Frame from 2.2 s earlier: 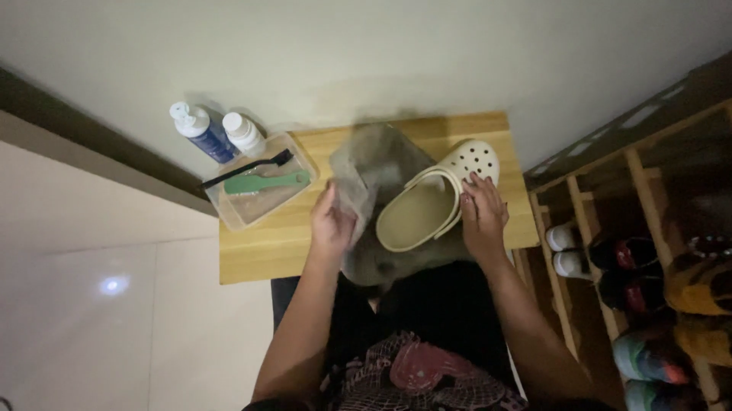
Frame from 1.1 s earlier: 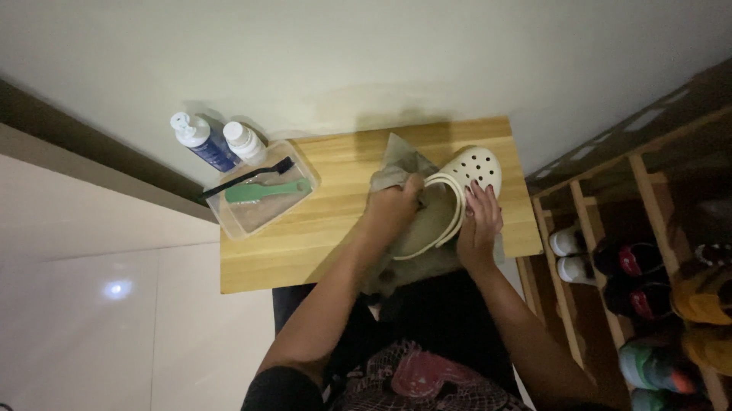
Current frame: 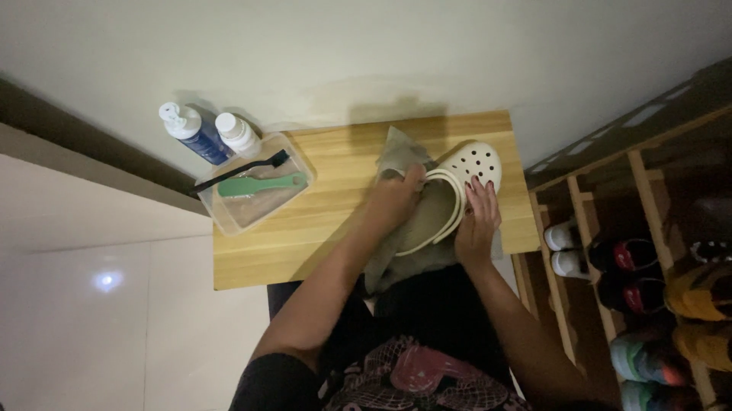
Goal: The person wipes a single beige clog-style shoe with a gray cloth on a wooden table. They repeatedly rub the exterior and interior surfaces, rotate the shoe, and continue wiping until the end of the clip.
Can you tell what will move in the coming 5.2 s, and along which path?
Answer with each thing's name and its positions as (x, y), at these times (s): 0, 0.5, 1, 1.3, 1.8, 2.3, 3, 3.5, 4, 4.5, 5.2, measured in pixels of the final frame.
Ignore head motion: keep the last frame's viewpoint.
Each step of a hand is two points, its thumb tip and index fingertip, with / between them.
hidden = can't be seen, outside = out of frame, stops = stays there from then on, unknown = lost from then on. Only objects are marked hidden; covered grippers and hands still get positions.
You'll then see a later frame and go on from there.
beige clog shoe: (441, 198) (441, 199) (439, 193) (438, 194) (439, 182) (445, 189) (458, 195) (458, 193) (456, 190) (459, 191) (452, 196)
gray cloth: (408, 217) (379, 200) (373, 190) (368, 195) (378, 221) (380, 218) (390, 198) (401, 197) (399, 197) (399, 210) (378, 233)
left hand: (419, 191)/(417, 182) (356, 167)/(331, 139) (393, 283)/(393, 275) (424, 268)/(425, 268) (367, 276)/(342, 228) (367, 243)/(363, 236) (408, 210)/(424, 213) (436, 231)/(445, 222) (438, 229)/(447, 221) (383, 227)/(379, 212) (335, 261)/(325, 231)
right hand: (473, 208)/(468, 186) (472, 211)/(468, 186) (475, 207)/(467, 183) (466, 201)/(467, 183) (468, 193)/(480, 163) (474, 203)/(489, 168) (463, 203)/(470, 175) (472, 196)/(470, 173) (471, 196)/(470, 173) (472, 200)/(476, 173) (486, 264)/(494, 263)

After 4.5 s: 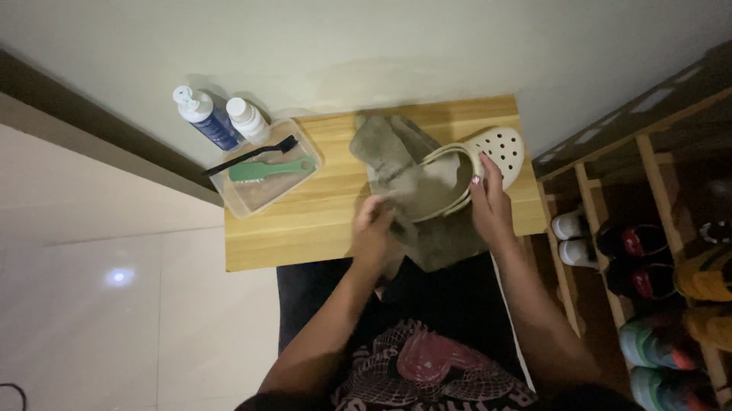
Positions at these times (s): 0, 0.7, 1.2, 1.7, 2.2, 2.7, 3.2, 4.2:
beige clog shoe: (464, 175) (457, 180) (471, 161) (470, 161) (446, 167) (447, 168) (448, 173) (437, 189)
gray cloth: (406, 194) (386, 217) (430, 191) (429, 192) (430, 219) (430, 219) (429, 227) (410, 245)
left hand: (390, 209)/(386, 195) (343, 244)/(333, 216) (426, 169)/(426, 150) (435, 160)/(433, 154) (419, 202)/(418, 193) (410, 198)/(409, 201) (427, 191)/(419, 180) (404, 235)/(407, 229)
right hand: (477, 180)/(481, 154) (493, 246)/(500, 246) (479, 204)/(489, 178) (465, 200)/(482, 185) (476, 193)/(482, 185) (484, 199)/(479, 195) (464, 193)/(469, 174) (484, 217)/(474, 210)

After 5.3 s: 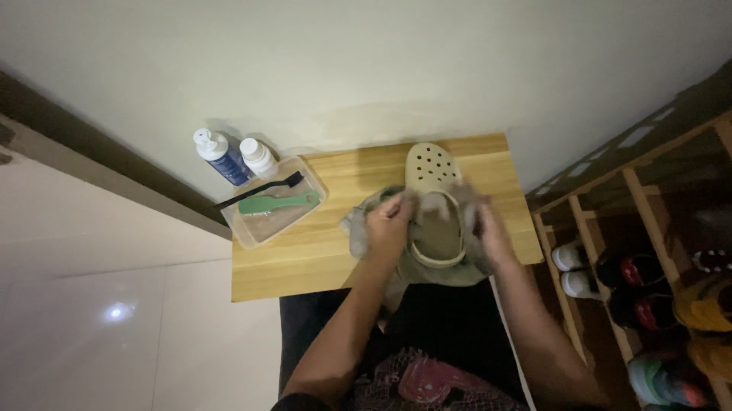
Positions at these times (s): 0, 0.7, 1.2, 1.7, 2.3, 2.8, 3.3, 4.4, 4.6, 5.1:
beige clog shoe: (435, 204) (434, 201) (460, 174) (557, 104) (472, 206) (464, 211) (430, 193) (430, 204) (429, 205) (408, 255)
gray cloth: (409, 251) (412, 244) (419, 225) (483, 166) (429, 208) (427, 219) (459, 236) (461, 245) (458, 242) (417, 205)
left hand: (411, 204)/(405, 196) (416, 212)/(416, 206) (385, 203)/(364, 193) (419, 116)/(422, 94) (386, 208)/(356, 181) (427, 230)/(420, 236) (406, 215)/(388, 224) (424, 201)/(414, 174) (417, 206)/(405, 175) (396, 237)/(406, 222)
right hand: (484, 199)/(474, 201) (474, 207)/(474, 197) (492, 193)/(486, 189) (598, 128)/(588, 132) (501, 235)/(507, 220) (508, 288)/(503, 277) (469, 296)/(474, 273) (393, 318)/(388, 318) (422, 292)/(416, 285) (449, 175)/(449, 160)

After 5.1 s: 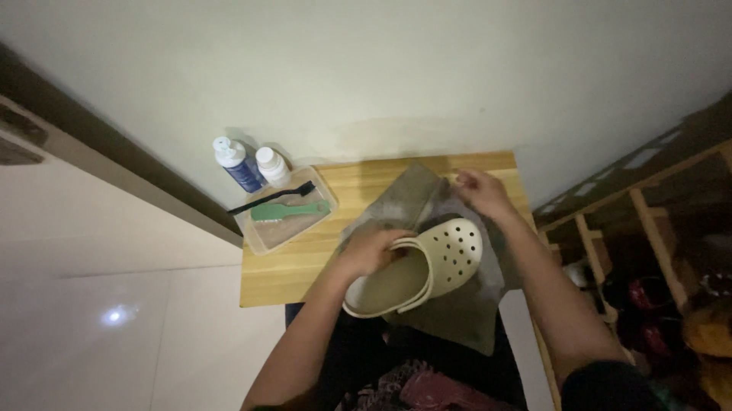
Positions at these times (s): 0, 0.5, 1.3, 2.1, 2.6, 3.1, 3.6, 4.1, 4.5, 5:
beige clog shoe: (416, 268) (437, 258) (425, 235) (425, 235) (413, 250) (419, 243) (417, 241) (414, 242) (412, 234) (415, 229)
gray cloth: (426, 219) (430, 220) (445, 201) (452, 200) (434, 237) (426, 234) (430, 235) (438, 231) (438, 231) (442, 214)
left hand: (405, 250)/(416, 235) (427, 238)/(439, 220) (362, 204)/(363, 192) (406, 197)/(408, 195) (399, 273)/(400, 259) (404, 261)/(400, 256) (406, 266)/(403, 259) (421, 263)/(416, 241) (388, 238)/(375, 196) (369, 237)/(369, 206)
right hand: (458, 191)/(458, 176) (459, 178)/(462, 166) (482, 189)/(481, 168) (488, 185)/(487, 183) (422, 217)/(420, 199) (410, 180)/(411, 202) (430, 191)/(432, 213) (447, 184)/(435, 198) (419, 221)/(423, 191) (457, 161)/(448, 163)

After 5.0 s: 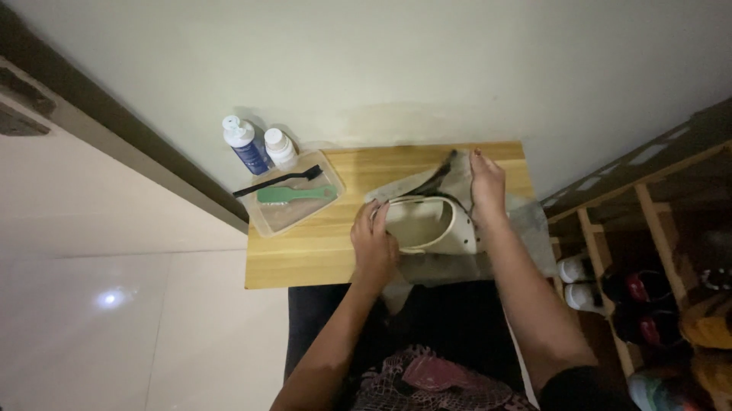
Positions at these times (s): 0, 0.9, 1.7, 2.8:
left hand: (386, 233)/(388, 201) (383, 231)/(383, 204) (382, 236)/(388, 207) (478, 250)/(454, 235)
right hand: (477, 157)/(467, 158) (464, 192)/(463, 195) (475, 203)/(483, 202) (486, 189)/(484, 203)

